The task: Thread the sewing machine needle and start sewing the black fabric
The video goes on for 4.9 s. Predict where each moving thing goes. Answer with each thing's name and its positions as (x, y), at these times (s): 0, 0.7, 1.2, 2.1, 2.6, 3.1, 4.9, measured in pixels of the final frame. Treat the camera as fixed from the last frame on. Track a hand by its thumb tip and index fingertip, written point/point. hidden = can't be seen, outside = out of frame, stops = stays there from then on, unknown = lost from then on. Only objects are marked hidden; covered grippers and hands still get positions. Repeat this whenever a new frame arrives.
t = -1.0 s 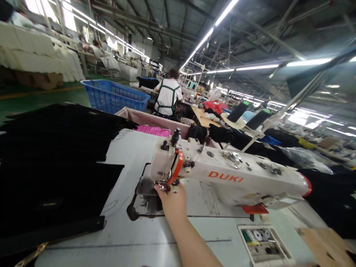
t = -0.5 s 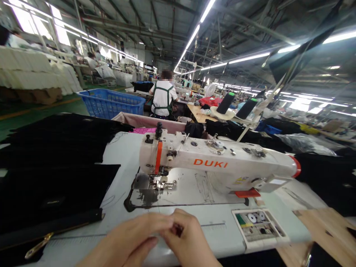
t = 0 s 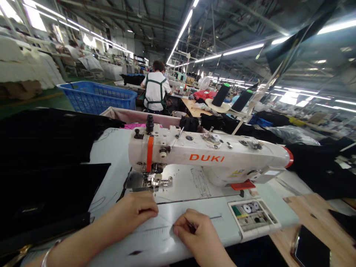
pink thread snips: (190, 226) (177, 207) (167, 193) (152, 191) (156, 183) (157, 182) (165, 182)
black sewing thread: (166, 222) (150, 193) (147, 187) (140, 182) (136, 189) hidden (148, 178)
left hand: (154, 211)/(156, 218) (146, 193)/(146, 199) (139, 197)/(138, 203) (139, 181)/(139, 185) (129, 190)/(128, 195) unknown
right hand: (179, 228)/(176, 233) (155, 198)/(154, 197) (150, 186)/(153, 185) (136, 185)/(137, 192) (143, 175)/(146, 183) (145, 176)/(145, 184) (160, 184)/(158, 187)

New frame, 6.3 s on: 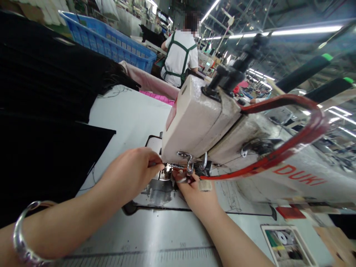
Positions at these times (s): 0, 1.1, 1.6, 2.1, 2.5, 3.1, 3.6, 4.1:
right hand: (177, 175)/(173, 177) (172, 169)/(168, 170) (175, 169)/(175, 169) (174, 171)/(171, 174) (173, 170)/(173, 169) (175, 171)/(175, 171) (175, 174)/(175, 170) (172, 173)/(172, 167)

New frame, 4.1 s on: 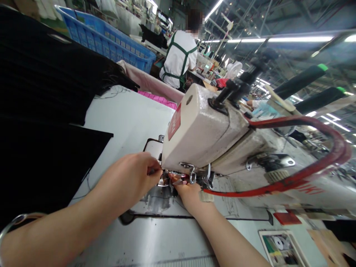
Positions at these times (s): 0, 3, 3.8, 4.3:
right hand: (171, 177)/(170, 171) (167, 176)/(161, 178) stops

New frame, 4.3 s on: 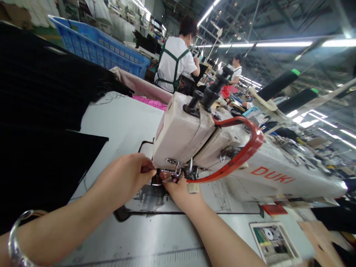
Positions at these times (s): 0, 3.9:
pink thread snips: (173, 179) (307, 237)
right hand: (163, 175)/(158, 179) (330, 214)/(300, 220)

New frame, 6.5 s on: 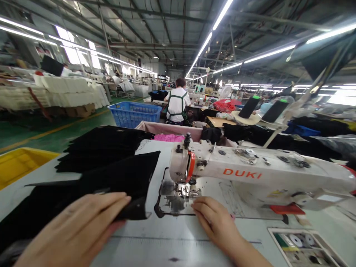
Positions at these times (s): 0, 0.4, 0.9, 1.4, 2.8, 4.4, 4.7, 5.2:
black fabric piece with zipper: (108, 188) (138, 192) (149, 187) (149, 187) (152, 180) (151, 183) (154, 180) (154, 181)
left hand: (119, 220)/(137, 204) (162, 222)/(169, 204) (171, 211)/(176, 195) (171, 212)/(177, 198) (167, 202)/(175, 203) (159, 207)/(174, 197) (160, 202)/(173, 199) (173, 204)/(178, 203)
right hand: (198, 211)/(191, 208) (178, 210)/(169, 205) (183, 208)/(174, 203) (185, 211)/(174, 204) (187, 194)/(187, 198) (187, 194)/(190, 198) (185, 196)/(193, 205) (179, 207)/(177, 205)

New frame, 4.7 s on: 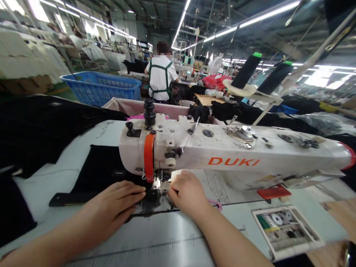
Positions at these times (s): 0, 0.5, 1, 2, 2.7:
left hand: (129, 200)/(146, 194) (145, 202)/(153, 198) (148, 191)/(151, 190) (147, 182)/(150, 185) (148, 182)/(152, 181)
right hand: (164, 187)/(173, 196) (155, 202)/(152, 201) (158, 193)/(154, 196) (160, 188)/(158, 191) (160, 187)/(154, 188)

